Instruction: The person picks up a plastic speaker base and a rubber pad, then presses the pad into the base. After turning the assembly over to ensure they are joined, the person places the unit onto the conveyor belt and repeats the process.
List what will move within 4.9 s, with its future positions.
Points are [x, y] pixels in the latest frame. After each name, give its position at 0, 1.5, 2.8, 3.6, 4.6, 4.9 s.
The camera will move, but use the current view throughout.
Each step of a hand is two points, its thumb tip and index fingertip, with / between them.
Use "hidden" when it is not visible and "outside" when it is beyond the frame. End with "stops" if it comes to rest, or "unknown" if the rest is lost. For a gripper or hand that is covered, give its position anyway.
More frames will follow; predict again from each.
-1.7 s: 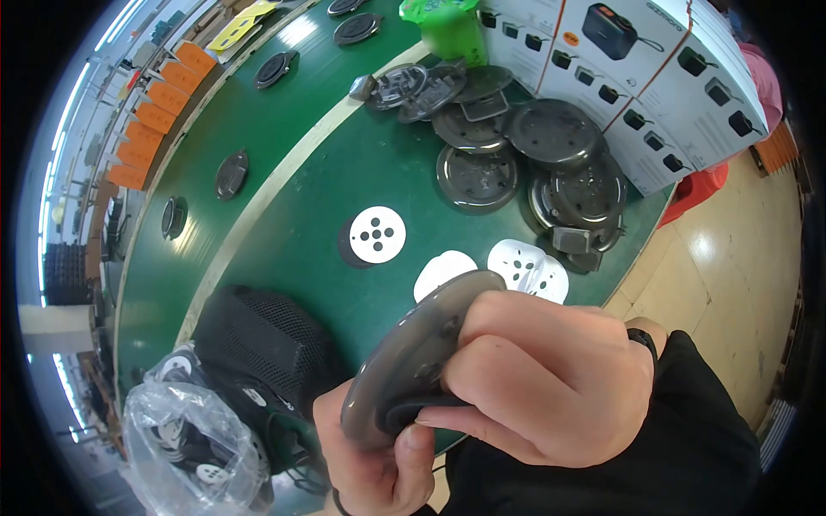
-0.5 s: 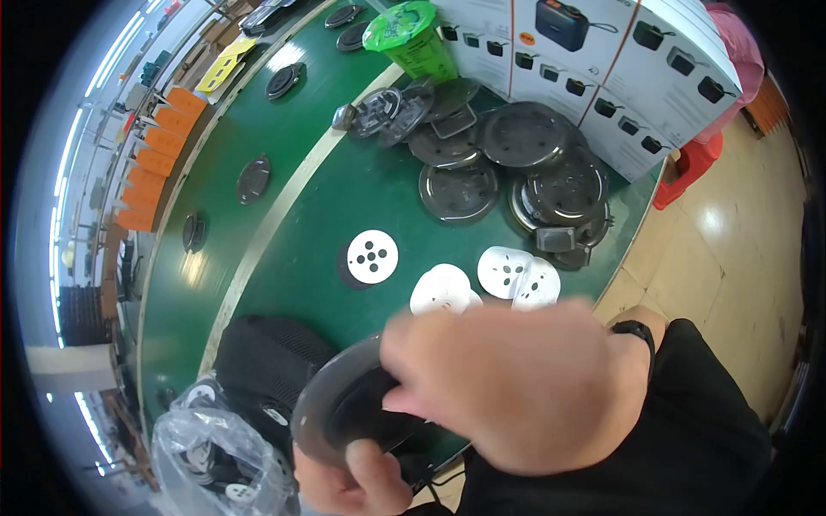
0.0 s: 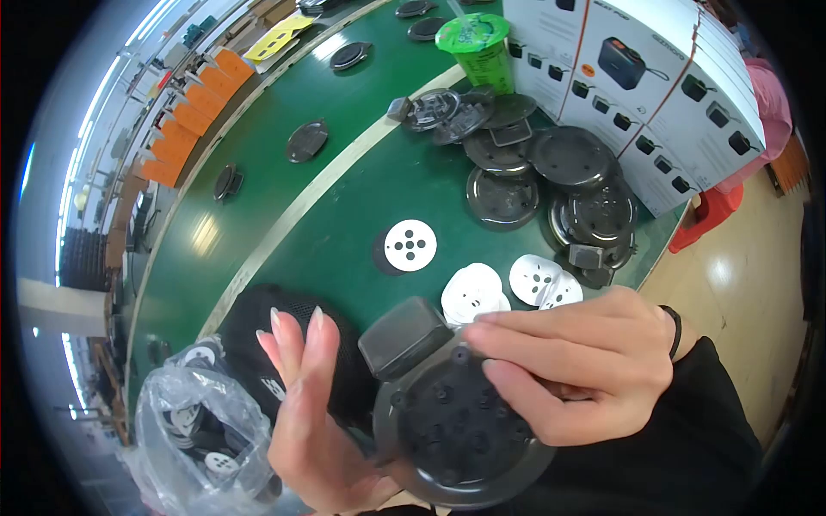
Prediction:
smoky translucent plastic speaker base: [458, 415] [288, 117] stops
black round rubber pad: [461, 421] hidden [286, 114] stops
black round rubber pad: [409, 245] [409, 245] [464, 348] [462, 344] [469, 335] [482, 338]
white round backing paper: [409, 245] [409, 245] [468, 346] hidden hidden hidden
left hand: [418, 436]/[279, 364] [332, 178]/[310, 160] [447, 404]/[434, 360] [437, 406]/[423, 371] [437, 425]/[392, 401] [447, 435]/[389, 417]
right hand: [514, 364]/[528, 369] [519, 290]/[512, 269] [487, 414]/[503, 399] [451, 408]/[460, 404] [454, 410]/[479, 408] [485, 396]/[499, 396]

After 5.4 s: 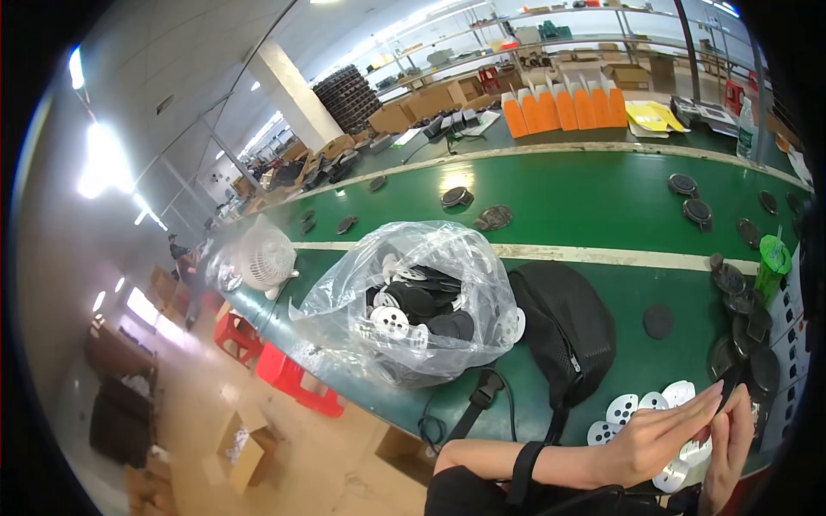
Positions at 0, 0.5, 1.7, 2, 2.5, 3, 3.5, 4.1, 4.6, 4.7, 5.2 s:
black round rubber pad: [729, 384] hidden [689, 409] [691, 408] [689, 408] [691, 404] [705, 397] [676, 365] [686, 367] [703, 377] [735, 410]
white round backing paper: hidden hidden [690, 409] [692, 408] [689, 408] [692, 403] [707, 396] [717, 414] [706, 415] hidden hidden
smoky translucent plastic speaker base: [496, 217] [496, 217] [496, 217] [496, 217] [496, 217] [496, 217] [496, 217] [496, 217] [496, 217] [496, 217] [588, 227]
left hand: [685, 436]/[709, 393] [680, 432]/[707, 400] [660, 428]/[678, 393] [665, 429]/[681, 392] [659, 428]/[677, 396] [664, 433]/[677, 407] [690, 420]/[693, 404] [657, 345]/[662, 347] [670, 363]/[684, 336] [687, 373]/[700, 350] [604, 236]/[611, 209]
right hand: [721, 410]/[714, 428] [704, 431]/[708, 426] [692, 436]/[714, 421] [690, 434]/[715, 418] [687, 439]/[713, 419] [697, 427]/[715, 412] [705, 424]/[714, 424] [714, 441]/[722, 433] [700, 422]/[711, 407] [705, 404]/[715, 384] [733, 413]/[741, 397]

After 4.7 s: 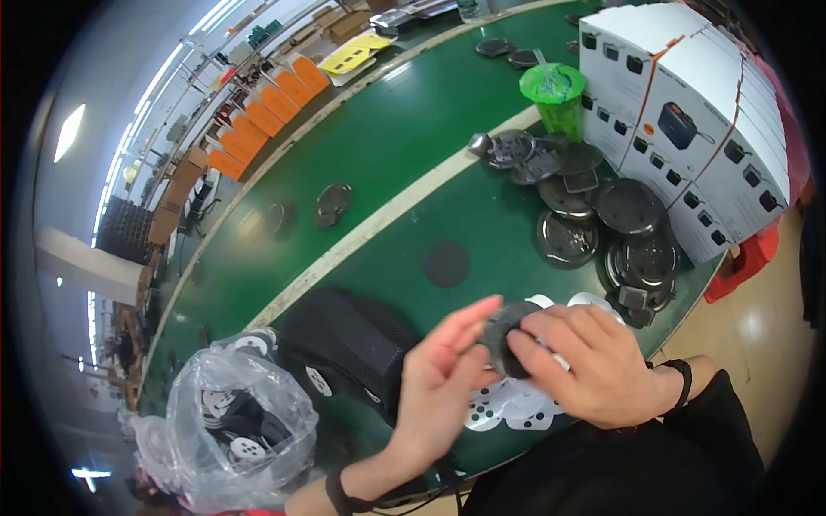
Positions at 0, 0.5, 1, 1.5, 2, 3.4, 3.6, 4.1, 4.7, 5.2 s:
black round rubber pad: [514, 339] [609, 327] [617, 356] [619, 377] [608, 374] hidden [543, 400] [490, 388] [501, 372] [505, 371]
smoky translucent plastic speaker base: [333, 201] [346, 188] [513, 231] [525, 370] [558, 339] [565, 383] [549, 357] [519, 349] stops
left hand: [485, 350]/[492, 300] [344, 217]/[336, 185] [436, 294]/[452, 235] [508, 402]/[506, 356] [506, 389]/[469, 317] [498, 427]/[513, 379] [500, 416]/[467, 357] [481, 393]/[454, 352] [467, 385]/[439, 350] [477, 384]/[448, 352]
right hand: [545, 364]/[539, 340] [609, 327]/[605, 313] [602, 341]/[605, 332] [605, 399]/[605, 372] [600, 373]/[604, 363] [571, 395]/[588, 395] [557, 379]/[575, 371] [523, 391]/[533, 372] [539, 371]/[561, 358] [548, 359]/[566, 356]

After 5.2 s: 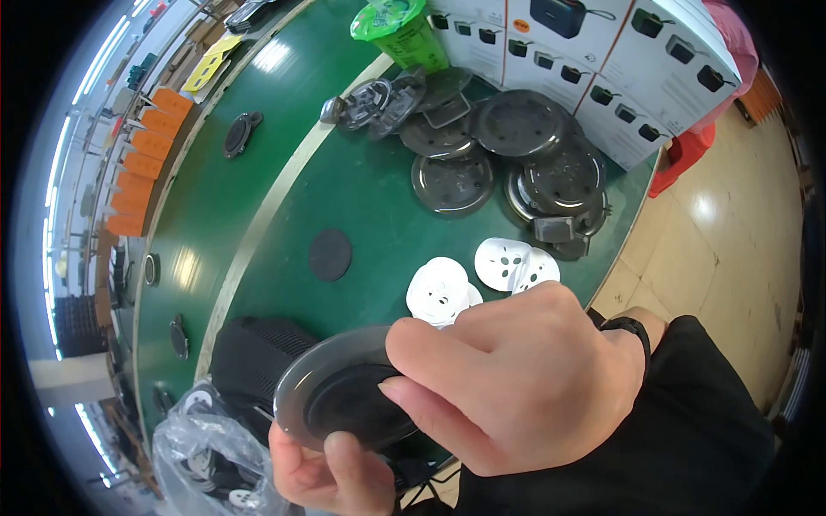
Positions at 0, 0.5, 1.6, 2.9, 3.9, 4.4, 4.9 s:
black round rubber pad: [361, 405] [371, 403] [395, 455] [423, 492] [438, 464] [441, 475] [400, 393]
smoky translucent plastic speaker base: [355, 390] [367, 392] [385, 439] [426, 478] [440, 457] [447, 465] [393, 388]
left hand: [334, 427]/[301, 390] [336, 431]/[304, 389] [370, 479]/[278, 401] outside outside outside [337, 452]/[342, 404]
right hand: [419, 374]/[437, 371] [416, 365]/[441, 307] [446, 462]/[413, 428] [448, 501]/outside [488, 472]/[489, 484] [490, 486]/[485, 506] [412, 421]/[363, 312]

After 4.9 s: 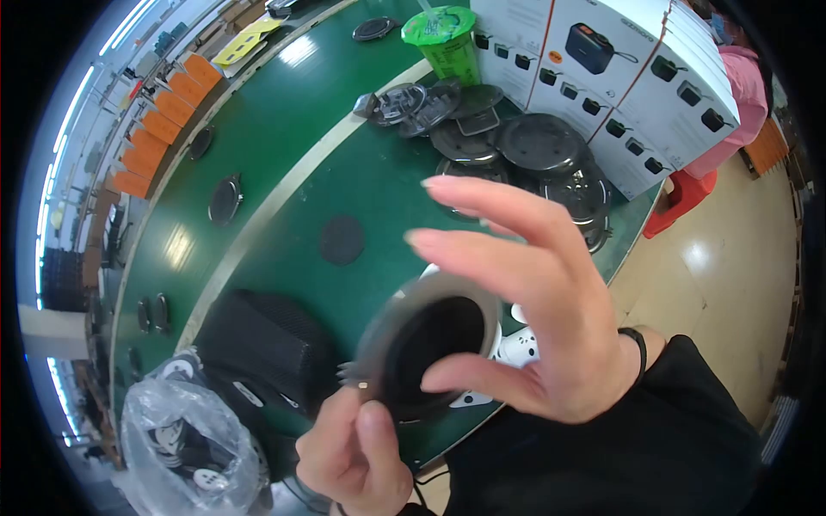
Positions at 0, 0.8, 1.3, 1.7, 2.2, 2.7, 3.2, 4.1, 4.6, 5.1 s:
black round rubber pad: [432, 351] [397, 356] [414, 348] [398, 351] [380, 355] [432, 345] [465, 279] [515, 443] [455, 422] [363, 384]
smoky translucent plastic speaker base: [426, 346] [383, 345] [403, 348] [354, 358] [382, 319] [369, 342] [385, 319] [458, 390] [425, 377] [377, 349]
left hand: [351, 416]/[357, 370] [372, 425]/[355, 394] [375, 389]/[350, 360] [370, 360]/[358, 342] [341, 353]/[334, 344] [338, 365]/[306, 320] [355, 360]/[306, 313] [394, 427]/[367, 406] [405, 407]/[392, 369] [355, 393]/[341, 396]
right hand: [441, 380]/[432, 247] [426, 374]/[341, 324] [415, 349]/[382, 316] [402, 359]/[416, 355] [409, 354]/[393, 355] [429, 368]/[367, 338] [486, 288]/[479, 234] [458, 428]/[453, 413] [431, 407]/[428, 392] [393, 396]/[386, 369]

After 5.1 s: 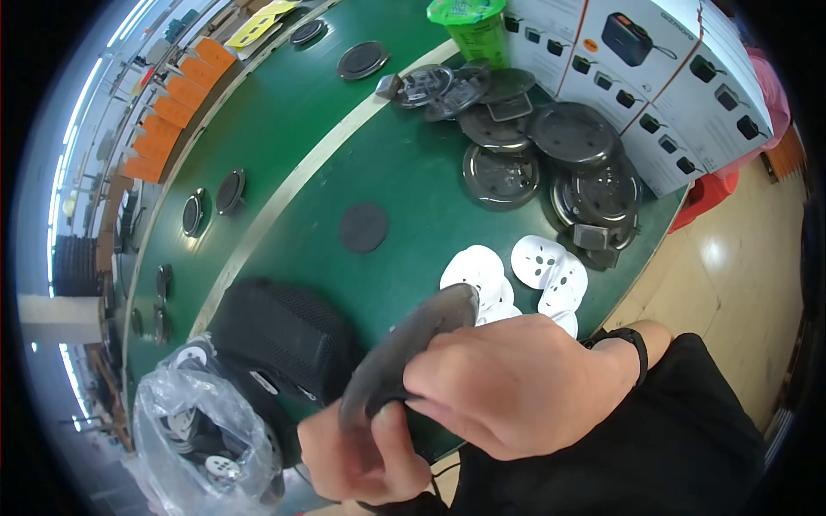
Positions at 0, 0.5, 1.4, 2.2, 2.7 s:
black round rubber pad: [391, 393] [451, 377] [451, 452] [404, 364] [399, 369]
smoky translucent plastic speaker base: [407, 355] [400, 362] [480, 423] [394, 341] [394, 355]
left hand: [381, 400]/[365, 401] [347, 455]/[346, 389] [477, 503]/outside [381, 390]/[324, 325] [387, 410]/[315, 340]
right hand: [422, 404]/[417, 380] [462, 386]/[448, 343] [480, 400]/[498, 363] [449, 351]/[499, 353] [448, 348]/[481, 330]

